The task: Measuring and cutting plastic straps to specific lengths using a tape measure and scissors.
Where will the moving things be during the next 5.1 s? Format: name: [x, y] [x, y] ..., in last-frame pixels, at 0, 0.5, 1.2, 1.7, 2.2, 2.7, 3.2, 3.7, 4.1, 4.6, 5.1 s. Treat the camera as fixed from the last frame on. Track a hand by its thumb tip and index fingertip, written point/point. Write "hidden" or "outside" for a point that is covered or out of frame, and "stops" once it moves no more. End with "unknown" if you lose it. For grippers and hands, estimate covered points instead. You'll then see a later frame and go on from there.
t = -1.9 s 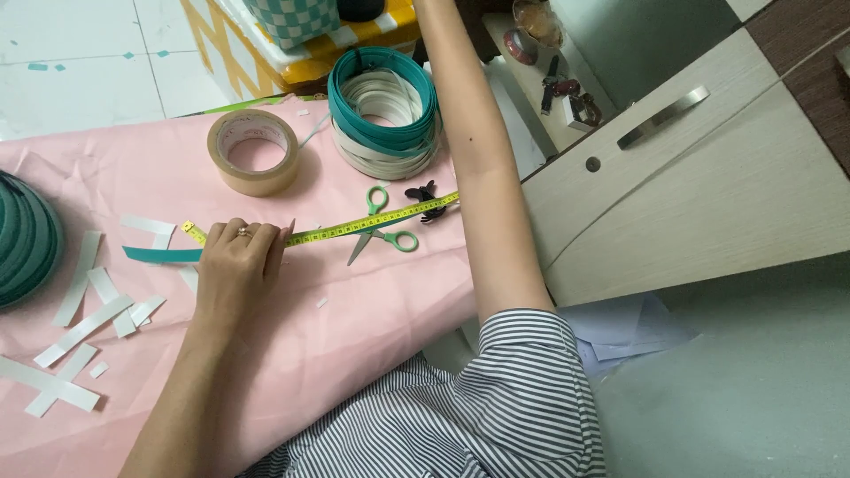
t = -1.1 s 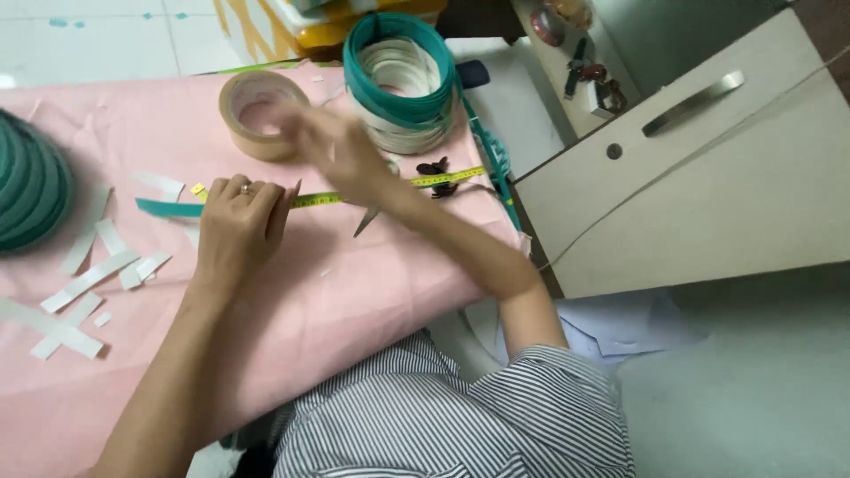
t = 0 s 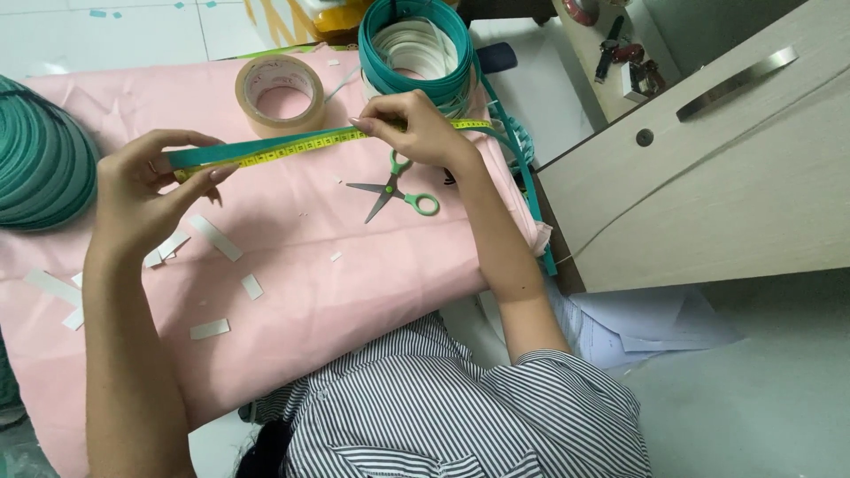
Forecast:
yellow tape measure: [295, 147] [290, 151] [285, 147] [278, 139] [270, 133] [252, 129] [246, 131] [243, 129] [246, 137] [314, 171] [286, 161]
teal plastic strap: [259, 145] [258, 150] [268, 140] [264, 133] [260, 126] [238, 122] [236, 125] [236, 124] [237, 130] [288, 175] [283, 159]
left hand: [224, 179]/[210, 144] [218, 176]/[212, 165] [189, 151]/[190, 156] [174, 144]/[176, 146] [167, 133]/[163, 131] [131, 107]/[109, 124] [123, 107]/[105, 118] [116, 105]/[103, 118] [131, 110]/[101, 106] [296, 167]/[289, 171] [227, 150]/[225, 167]
right hand: [357, 126]/[363, 135] [356, 131]/[359, 135] [355, 134]/[352, 133] [352, 127]/[349, 125] [349, 119]/[349, 122] [343, 128]/[337, 127] [338, 140]/[331, 131] [337, 137]/[329, 128] [335, 141]/[329, 136] [310, 178]/[302, 175] [346, 161]/[334, 151]

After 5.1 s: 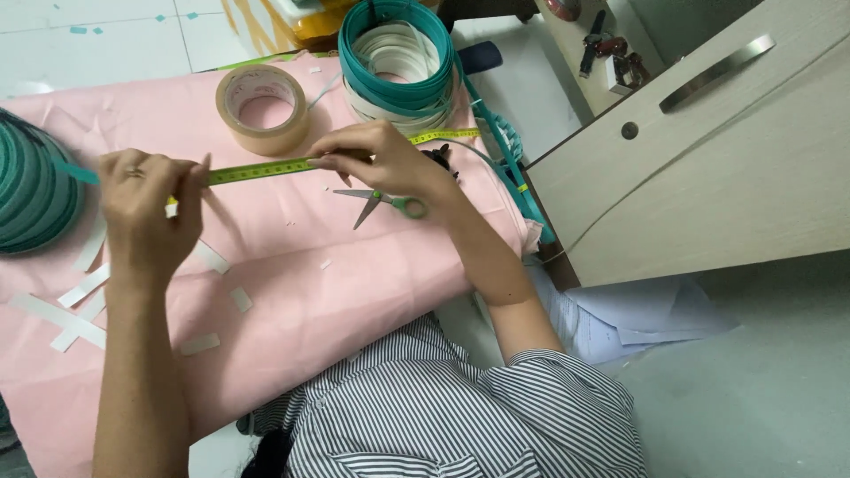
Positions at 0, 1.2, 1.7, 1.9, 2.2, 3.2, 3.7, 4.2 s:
yellow tape measure: [262, 170] [272, 191] [255, 183] [261, 181] [257, 178] [265, 182] [264, 165] [270, 171]
teal plastic strap: [259, 167] [270, 190] [255, 179] [261, 186] [257, 186] [265, 190] [264, 173] [270, 175]
left hand: [202, 162]/[200, 179] [260, 179]/[254, 191] [213, 170]/[210, 194] [219, 170]/[213, 197] [207, 157]/[207, 144] [197, 165]/[194, 196] [162, 155]/[170, 200] [175, 157]/[182, 198]
right hand: [322, 167]/[309, 158] [296, 183]/[280, 181] [313, 183]/[300, 172] [312, 176]/[306, 174] [302, 175]/[297, 175] [339, 178]/[324, 170] [350, 144]/[346, 141] [360, 157]/[357, 154]

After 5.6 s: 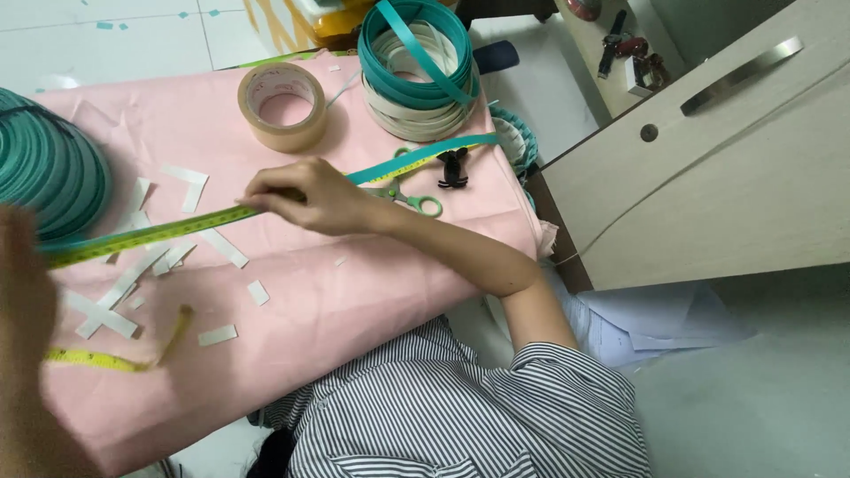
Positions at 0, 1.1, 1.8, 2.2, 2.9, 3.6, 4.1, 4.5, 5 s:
yellow tape measure: [166, 231] [269, 172] [266, 159] [267, 165] [259, 174] [254, 167] [290, 188] [255, 172] [261, 180]
teal plastic strap: [166, 224] [276, 179] [267, 167] [267, 161] [259, 167] [254, 173] [290, 190] [281, 166] [283, 184]
left hand: [50, 229]/[53, 216] [229, 162]/[230, 186] [200, 153]/[204, 181] [203, 159]/[203, 185] [193, 168]/[194, 191] [168, 156]/[174, 126] [279, 177]/[277, 184] [222, 165]/[225, 189] [222, 167]/[219, 188]
right hand: [254, 202]/[248, 207] [316, 166]/[312, 171] [320, 143]/[326, 152] [323, 155]/[331, 158] [332, 166]/[328, 162] [315, 154]/[319, 159] [298, 174]/[295, 183] [337, 148]/[342, 141] [306, 175]/[312, 168]

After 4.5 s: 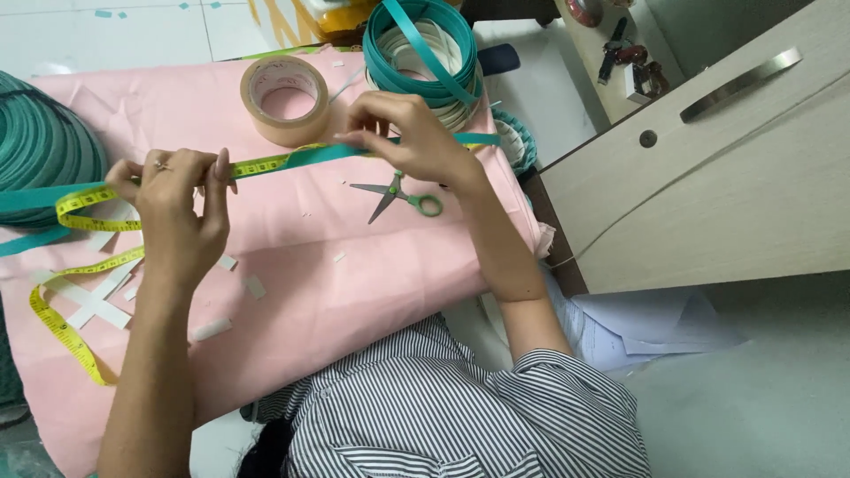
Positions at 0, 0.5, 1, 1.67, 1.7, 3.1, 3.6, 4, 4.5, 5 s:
yellow tape measure: [259, 166] [265, 174] [297, 143] [248, 156] [246, 156] [279, 181] [284, 180] [280, 178] [273, 178] [256, 172]
teal plastic strap: [286, 161] [287, 179] [297, 127] [248, 149] [246, 149] [279, 176] [284, 174] [280, 172] [273, 172] [256, 169]
green-handled scissors: [393, 191] [393, 191] [393, 191] [393, 191] [393, 191] [393, 191] [391, 191] [387, 195] [341, 227] [293, 237]
left hand: [225, 159]/[228, 182] [226, 161]/[222, 182] [125, 143]/[136, 175] [207, 139]/[207, 168] [207, 141]/[206, 169] [264, 168]/[264, 183] [254, 170]/[257, 184] [256, 173]/[255, 193] [249, 168]/[252, 184] [234, 160]/[235, 178]
right hand: [342, 144]/[348, 137] [312, 170]/[318, 163] [458, 154]/[489, 134] [284, 167]/[274, 126] [280, 167]/[271, 133] [290, 174]/[283, 174] [420, 198]/[398, 183] [412, 208]/[393, 174] [380, 232]/[351, 196] [308, 266]/[288, 234]

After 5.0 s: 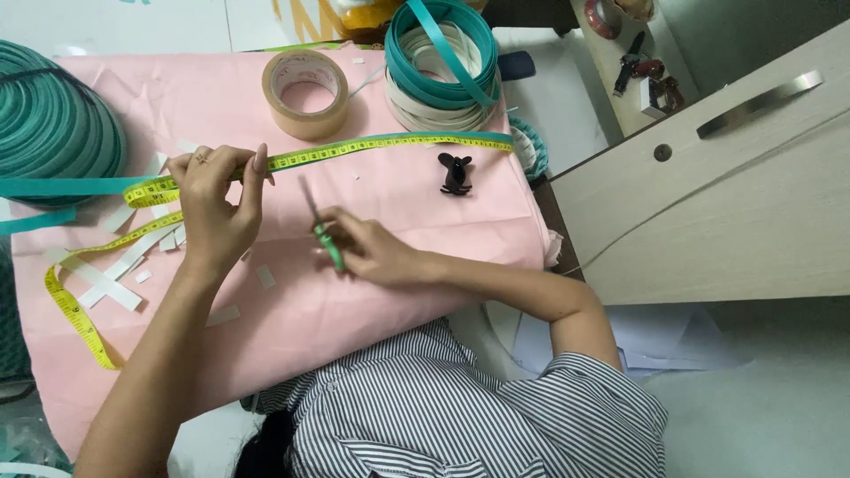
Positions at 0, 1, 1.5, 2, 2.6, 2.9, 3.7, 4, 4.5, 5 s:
yellow tape measure: [287, 161] [268, 153] [281, 164] [282, 164] [282, 165] [281, 165] [263, 155] [233, 174] [273, 200] [273, 200]
teal plastic strap: [287, 158] [270, 156] [279, 157] [279, 159] [278, 161] [278, 162] [261, 171] stops
green-handled scissors: [320, 228] [295, 224] stops
left hand: [266, 147]/[266, 166] [242, 139]/[246, 158] [259, 148]/[261, 167] [262, 150]/[265, 169] [262, 150]/[265, 168] [263, 151]/[265, 169] [234, 146]/[228, 131] [235, 157]/[253, 149] [256, 154]/[255, 163] [245, 157]/[250, 169]
right hand: [327, 258]/[310, 225] [298, 256]/[290, 234] [303, 247]/[293, 223] stops

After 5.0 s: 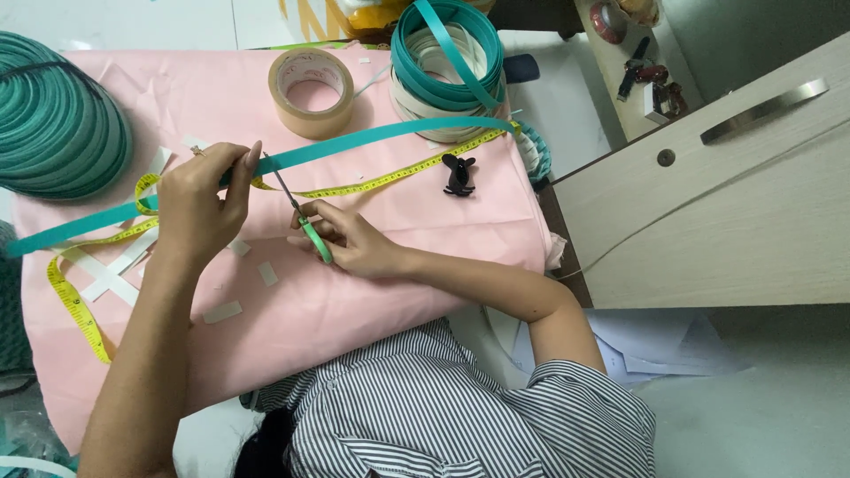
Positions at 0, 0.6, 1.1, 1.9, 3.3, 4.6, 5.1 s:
teal plastic strap: [266, 165] [268, 166] [271, 170] [267, 166] [271, 171] [143, 209] [126, 206]
green-handled scissors: [300, 215] [301, 216] [301, 215] [303, 213] [304, 209] [307, 207] [296, 239]
left hand: [250, 149]/[255, 161] [253, 152]/[260, 164] [258, 158]/[265, 166] [256, 153]/[256, 161] [261, 162]/[258, 175] stops
right hand: [301, 241]/[294, 222] [302, 244]/[294, 222] [301, 244]/[293, 221] [304, 237]/[296, 218] [304, 240]/[297, 220] [304, 235]/[298, 209] [328, 217]/[308, 173]

